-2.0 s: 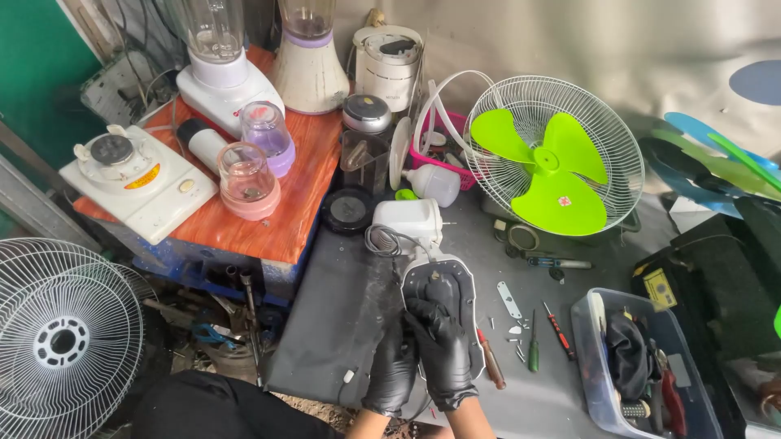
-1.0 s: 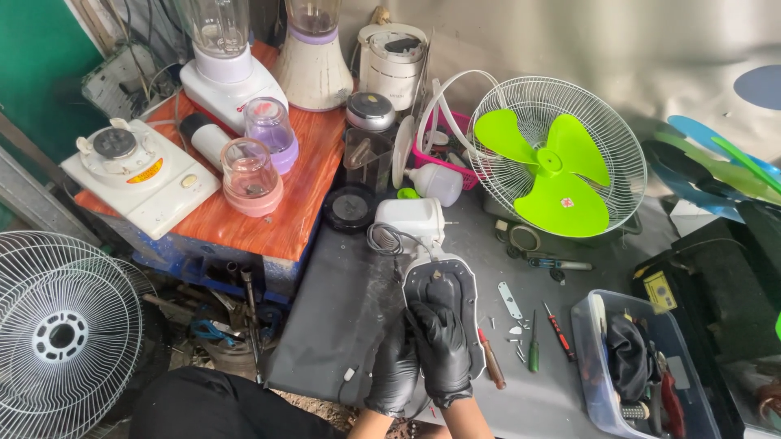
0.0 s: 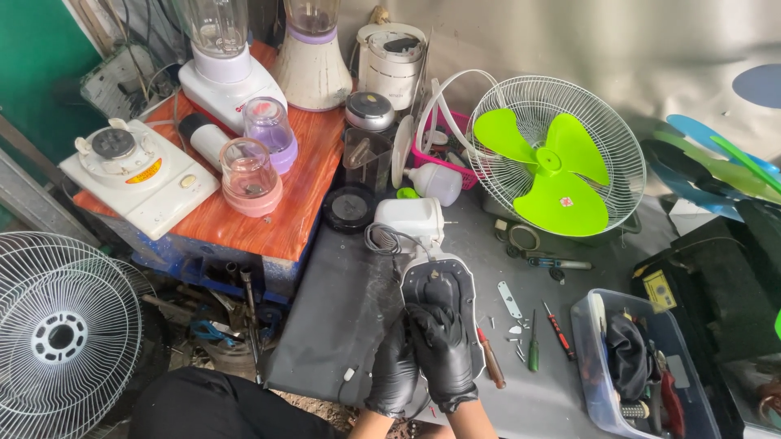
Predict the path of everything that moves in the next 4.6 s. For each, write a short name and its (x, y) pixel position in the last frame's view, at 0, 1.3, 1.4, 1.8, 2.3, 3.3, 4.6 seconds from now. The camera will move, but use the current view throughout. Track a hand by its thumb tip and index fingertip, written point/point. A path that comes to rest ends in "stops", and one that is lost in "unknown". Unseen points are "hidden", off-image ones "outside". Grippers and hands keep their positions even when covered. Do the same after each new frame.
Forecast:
wooden-handled screwdriver with red collar: (488, 354) (488, 354) (488, 354) (488, 354) (488, 354) hidden (495, 337)
left hand: (405, 323)/(412, 308) (405, 321)/(419, 317) (403, 319)/(415, 311) (405, 323)/(416, 314) (425, 345)/(414, 312) stops
right hand: (416, 319)/(409, 308) (415, 319)/(405, 311) (419, 319)/(406, 310) (414, 319)/(405, 306) (418, 319)/(405, 309) (476, 343)/(475, 329) (491, 346)/(495, 337)

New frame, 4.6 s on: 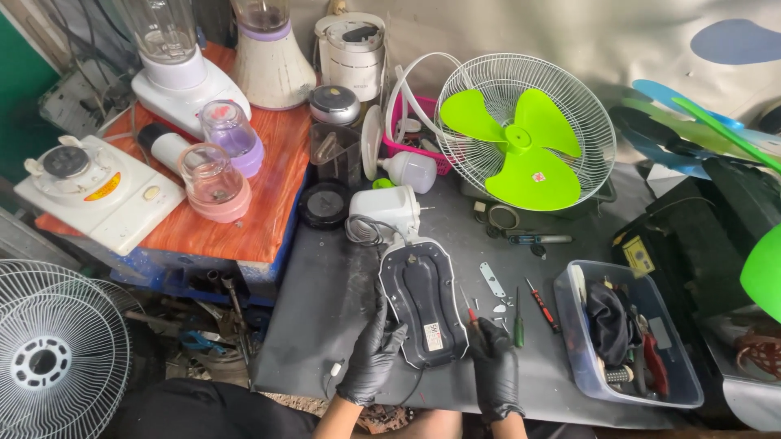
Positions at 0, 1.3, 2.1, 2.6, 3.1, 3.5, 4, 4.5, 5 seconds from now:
wooden-handled screwdriver with red collar: (475, 318) (413, 343) (405, 327) hidden hidden hidden (392, 324) (393, 326) (397, 339)
left hand: (405, 333)/(381, 291) (391, 303)/(386, 275) (393, 306)/(386, 281) (391, 303)/(387, 278) (391, 304)/(386, 277) (388, 303)/(384, 280) (388, 304)/(396, 292) (389, 304)/(396, 290) (387, 304)/(391, 283)
right hand: (471, 328)/(476, 318) (417, 355)/(417, 333) (424, 337)/(423, 339) (414, 350)/(404, 345) (407, 329)/(410, 325) (412, 341)/(407, 335) (410, 360)/(406, 343) (414, 341)/(413, 338) (402, 345)/(384, 326)

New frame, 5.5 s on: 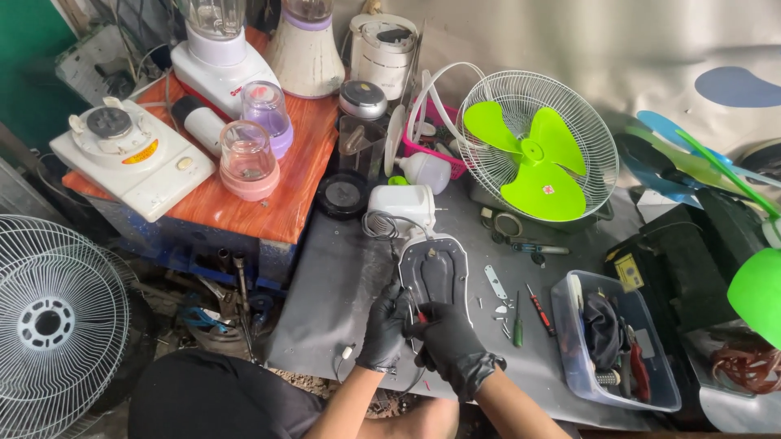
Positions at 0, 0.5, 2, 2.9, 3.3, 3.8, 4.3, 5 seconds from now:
wooden-handled screwdriver with red collar: (421, 317) (416, 314) (415, 340) (393, 349) (394, 349) (401, 348) (400, 347) (382, 349)
left hand: (407, 293)/(411, 297) (398, 288)/(400, 300) (410, 302)/(401, 279) (402, 306)/(413, 308) (400, 315)/(405, 310) (403, 313)/(409, 302) (403, 313)/(408, 300) (395, 318)/(404, 310)
right hand: (408, 330)/(404, 326) (419, 320)/(406, 341) (401, 328)/(400, 321) (421, 304)/(439, 297) (426, 304)/(430, 289) (426, 301)/(431, 288) (422, 302)/(428, 297) (423, 303)/(428, 294)

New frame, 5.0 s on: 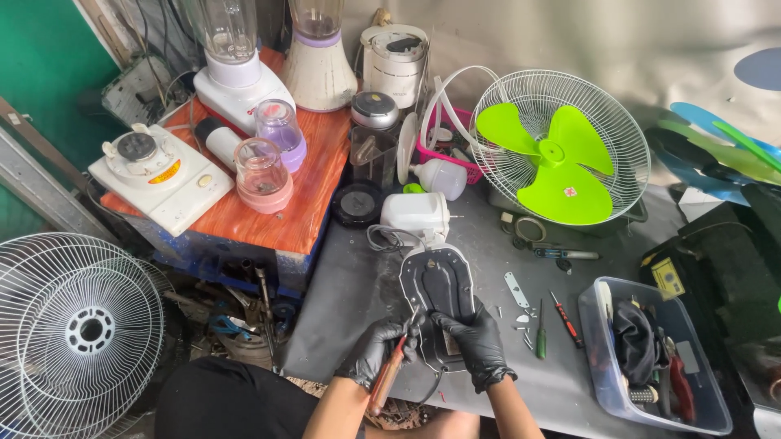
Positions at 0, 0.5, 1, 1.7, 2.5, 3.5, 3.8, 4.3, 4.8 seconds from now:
wooden-handled screwdriver with red collar: (393, 362) (399, 375) (401, 374) (405, 373) (405, 375) (419, 352) (452, 341) (439, 336) (444, 336)
left hand: (405, 331)/(415, 322) (406, 323)/(414, 323) (410, 322)/(415, 305) (415, 326)/(417, 304) (414, 325)/(417, 306) (413, 324)/(413, 302) (418, 316)/(412, 290) (420, 318)/(414, 291) (420, 323)/(413, 293)
right hand: (433, 315)/(439, 305) (434, 311)/(463, 328) (437, 298)/(465, 313) (502, 318)/(483, 311) (489, 322)/(508, 343) (417, 371)/(425, 342) (455, 362)/(461, 334) (445, 353)/(445, 328) (447, 351)/(449, 323)

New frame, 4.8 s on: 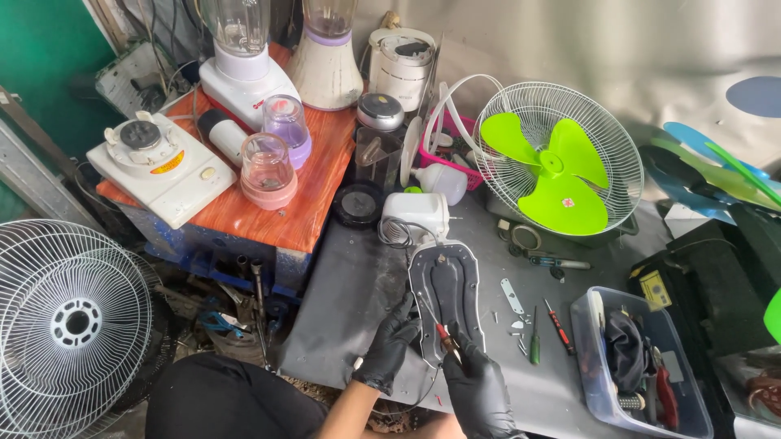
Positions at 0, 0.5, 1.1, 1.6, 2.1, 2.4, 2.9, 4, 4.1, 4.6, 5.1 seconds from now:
wooden-handled screwdriver with red collar: (445, 338) (442, 336) hidden hidden (420, 310) (416, 306) hidden (415, 309) (414, 309) (416, 315) (419, 315)
left hand: (419, 324)/(412, 294) (418, 325)/(410, 296) (423, 323)/(417, 291) (411, 318)/(419, 298) (426, 305)/(419, 274) (430, 311)/(422, 273) (427, 304)/(420, 279) (425, 308)/(404, 280) (405, 293)/(414, 292) (424, 308)/(410, 285) (435, 310)/(409, 282)
right hand: (449, 353)/(450, 325) (444, 341)/(444, 326) (433, 333)/(426, 319) (429, 346)/(417, 319) (432, 350)/(421, 333) (449, 321)/(439, 332) (446, 330)/(442, 314) (429, 320)/(430, 333) (430, 335)/(431, 313) (444, 333)/(443, 333) (446, 330)/(435, 335)

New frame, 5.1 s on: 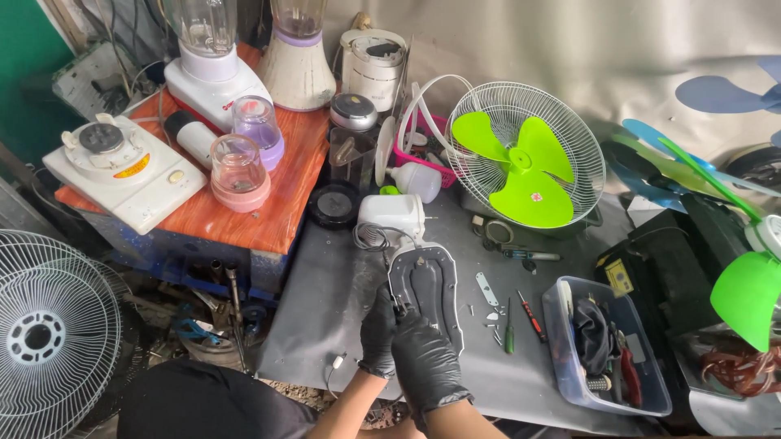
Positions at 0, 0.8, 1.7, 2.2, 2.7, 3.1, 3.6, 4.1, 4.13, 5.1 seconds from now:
right hand: (424, 326)/(414, 331) (412, 361)/(410, 341) (418, 336)/(397, 297) (399, 329)/(394, 335) (410, 373)/(394, 324) (411, 328)/(398, 342) (425, 340)/(419, 318) (433, 337)/(417, 332) (433, 331)/(419, 329) (425, 350)/(419, 328)

